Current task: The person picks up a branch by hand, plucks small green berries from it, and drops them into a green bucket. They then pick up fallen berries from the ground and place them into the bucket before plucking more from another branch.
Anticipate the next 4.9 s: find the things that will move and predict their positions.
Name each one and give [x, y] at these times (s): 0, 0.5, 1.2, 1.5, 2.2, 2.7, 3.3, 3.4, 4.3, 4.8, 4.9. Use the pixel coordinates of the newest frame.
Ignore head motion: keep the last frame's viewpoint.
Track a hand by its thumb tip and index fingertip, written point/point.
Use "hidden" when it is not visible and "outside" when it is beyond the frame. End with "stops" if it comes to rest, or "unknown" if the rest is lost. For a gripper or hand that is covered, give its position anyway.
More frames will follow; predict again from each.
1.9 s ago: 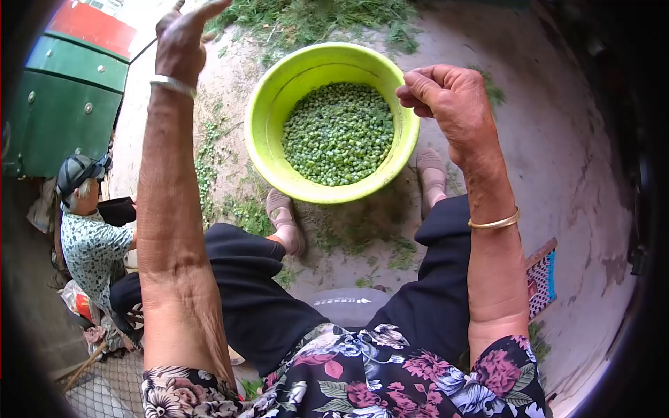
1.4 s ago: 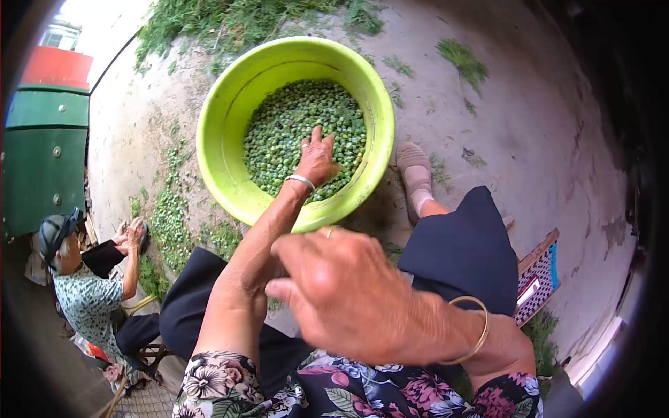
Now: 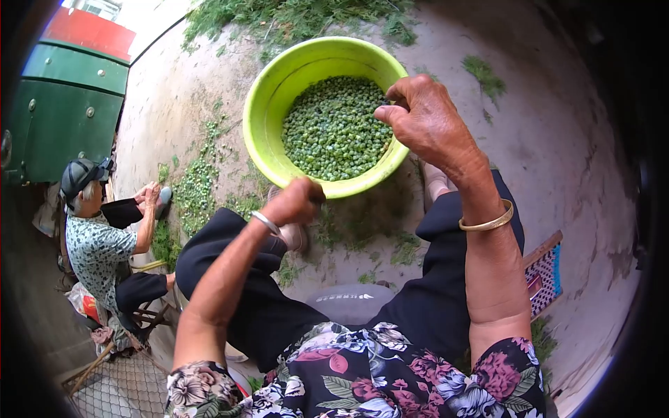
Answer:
leafy cypress branch with green berries: hidden hidden [248, 230] [245, 222] [201, 204] [334, 87] [395, 272] [405, 278] [407, 366] [430, 334] [441, 316]
left hand: [317, 210]/[321, 202] [187, 189]/[193, 188] [268, 244]/[254, 233] [250, 224]/[246, 223] [183, 198]/[182, 190] [310, 58]/[323, 41] [391, 241]/[397, 217] [391, 258]/[396, 236] [395, 350]/[407, 337] [419, 303]/[427, 291] [422, 288]/[431, 272]
right hand: [382, 108]/[398, 107] [360, 114]/[371, 105] [310, 140]/[315, 127] [308, 141]/[313, 127] [272, 168]/[277, 156] [374, 35]/[333, 67] [412, 263]/[402, 248] [422, 285]/[415, 260] [442, 348]/[439, 344] [465, 315]/[458, 315] [473, 296]/[466, 300]

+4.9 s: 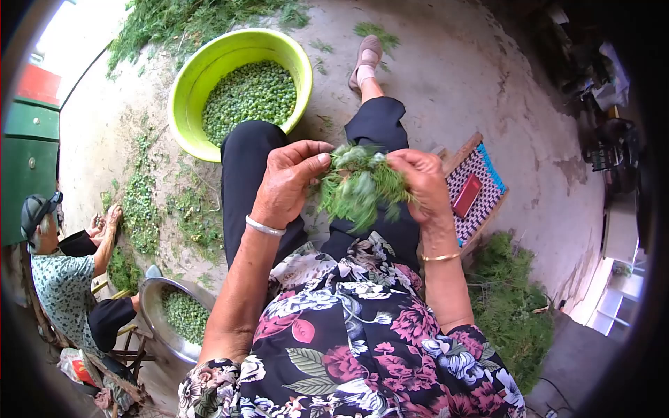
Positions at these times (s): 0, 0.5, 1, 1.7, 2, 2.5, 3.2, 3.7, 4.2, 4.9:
leafy cypress branch with green berries: [360, 184] [371, 182] [349, 200] [360, 213] [359, 213] [346, 205] [333, 202] [331, 206] [326, 211] [326, 212]
left hand: [326, 158]/[332, 147] [314, 175]/[318, 169] [301, 180]/[303, 169] [347, 207]/[343, 196] [345, 209]/[342, 206] [337, 200]/[331, 195] [315, 188]/[316, 187] [326, 202]/[326, 203] [262, 172]/[266, 167] [316, 210]/[321, 203]
right hand: [383, 159]/[378, 166] [404, 170]/[398, 171] [396, 192]/[390, 186] [379, 211]/[376, 204] [376, 208]/[373, 204] [340, 220]/[343, 217] [347, 228]/[346, 234] [347, 232]/[342, 234] [349, 232]/[340, 232] [343, 239]/[332, 237]

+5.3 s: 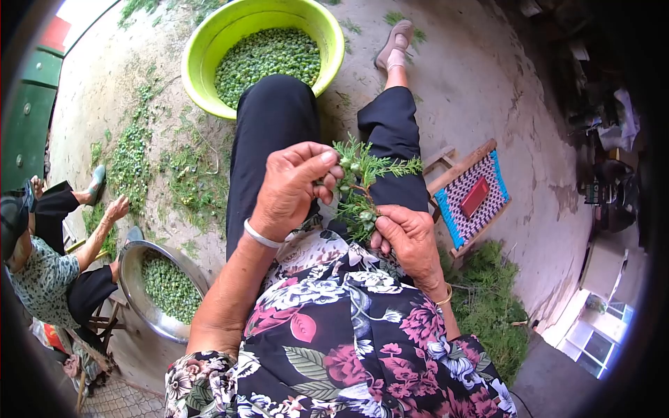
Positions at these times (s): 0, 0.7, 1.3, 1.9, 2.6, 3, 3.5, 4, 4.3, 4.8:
leafy cypress branch with green berries: [358, 188] [354, 187] [353, 193] [379, 203] [363, 201] [359, 200] [359, 200] [374, 195] [393, 176] [380, 184]
left hand: [329, 155]/[335, 155] [347, 173]/[343, 163] [338, 165]/[337, 153] [356, 176]/[361, 169] [360, 178]/[369, 174] [353, 170]/[362, 162] [357, 169]/[362, 165] [315, 145]/[320, 147] [337, 185]/[341, 182] [364, 199]/[362, 193]
right hand: [378, 220]/[366, 216] [372, 221]/[365, 217] [378, 220]/[365, 217] [413, 230]/[391, 236] [390, 227]/[372, 233] [384, 226]/[369, 231] [387, 225]/[370, 230] [400, 218]/[382, 222] [420, 199]/[397, 202] [398, 208]/[380, 210]

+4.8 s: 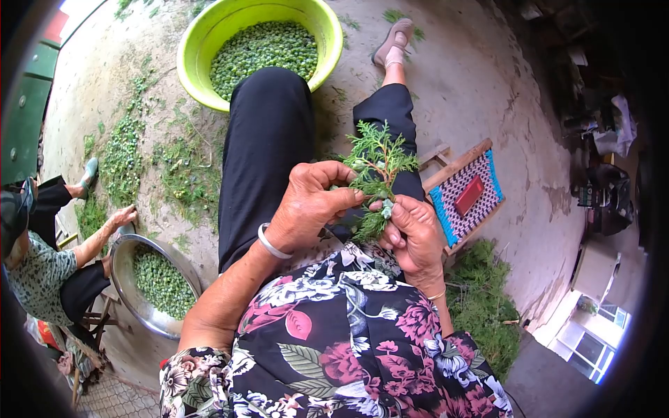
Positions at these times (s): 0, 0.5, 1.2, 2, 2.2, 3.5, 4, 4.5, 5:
leafy cypress branch with green berries: [378, 180] [393, 177] [389, 162] [366, 180] [380, 181] [381, 185] [369, 187] stops
left hand: [361, 195]/[360, 188] [301, 146]/[326, 145] [315, 91]/[317, 83] [349, 157]/[344, 160] [296, 118]/[303, 125] [301, 143]/[303, 142] [377, 179]/[388, 177] [289, 139]/[291, 134] [366, 181]/[375, 166]
right hand: [396, 204]/[377, 206] [423, 203]/[404, 203] [410, 198]/[390, 195] [392, 208]/[372, 212] [413, 211]/[390, 218] [408, 218]/[387, 219] [400, 220]/[378, 227] [389, 210]/[377, 209] [380, 210]/[378, 204]

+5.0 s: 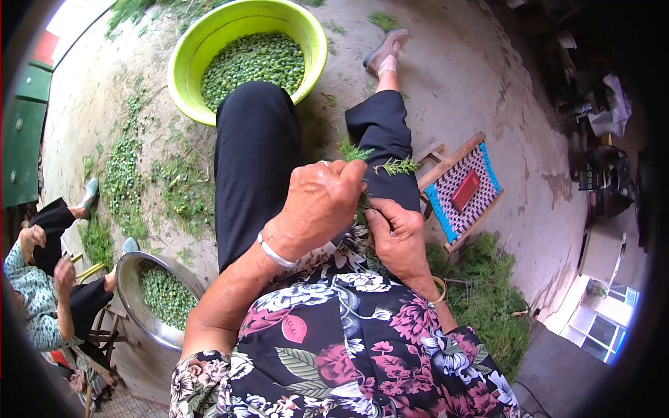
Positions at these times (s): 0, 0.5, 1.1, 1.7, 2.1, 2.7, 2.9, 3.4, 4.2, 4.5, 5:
leafy cypress branch with green berries: [361, 188] [360, 182] [362, 180] [353, 186] [349, 187] [351, 188] [355, 185] [368, 168] [361, 175] [379, 169] [400, 160]
handful of small green berries: hidden [276, 139] hidden hidden hidden hidden hidden hidden hidden [341, 198] hidden
left hand: [353, 185]/[360, 170] [276, 126]/[282, 127] [360, 201]/[358, 193] [355, 206]/[353, 215] [349, 204]/[353, 206] [352, 202]/[358, 200] [340, 184]/[358, 189] [358, 199]/[356, 191] [364, 210]/[363, 210] [338, 184]/[348, 185] [214, 6]/outside
right hand: [369, 213]/[368, 207] [380, 209]/[368, 209] [380, 205]/[369, 211] [383, 219]/[360, 226] [377, 217]/[357, 220] [375, 214]/[357, 220] [381, 213]/[362, 217] [375, 197]/[361, 192] [373, 211]/[366, 215] [393, 198]/[382, 200] [430, 178]/[418, 181]

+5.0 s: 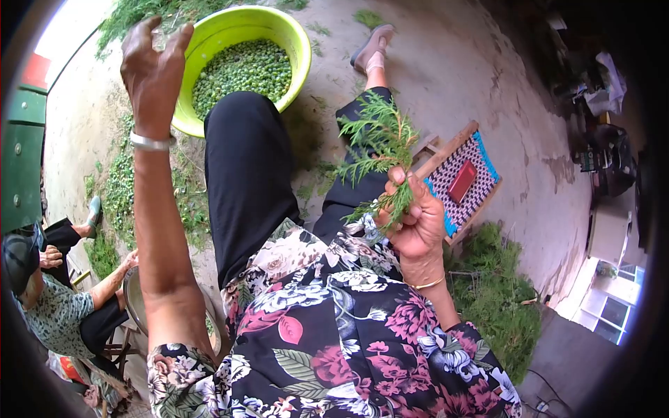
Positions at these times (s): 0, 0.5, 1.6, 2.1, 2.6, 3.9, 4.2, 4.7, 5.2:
leafy cypress branch with green berries: [380, 157] [375, 151] [387, 148] [351, 169] outside hidden hidden hidden hidden
small cypress sprig with green berries: hidden hidden hidden hidden hidden [209, 229] [192, 213] [243, 161] [322, 165]
left hand: [185, 26]/[157, 19] [357, 209]/[355, 194] [227, 68]/[201, 26] [341, 177]/[343, 184] [110, 35]/[127, 18] [206, 224]/[204, 223] [185, 219]/[183, 213] [241, 181]/[245, 165] [323, 193]/[317, 174]
right hand: [413, 173]/[400, 177] [401, 164]/[387, 168] [417, 171]/[398, 172] [381, 185]/[366, 170] [368, 190]/[360, 184] [232, 140]/[232, 136] [212, 160]/[210, 157] [252, 178]/[257, 173] [328, 178]/[328, 174]

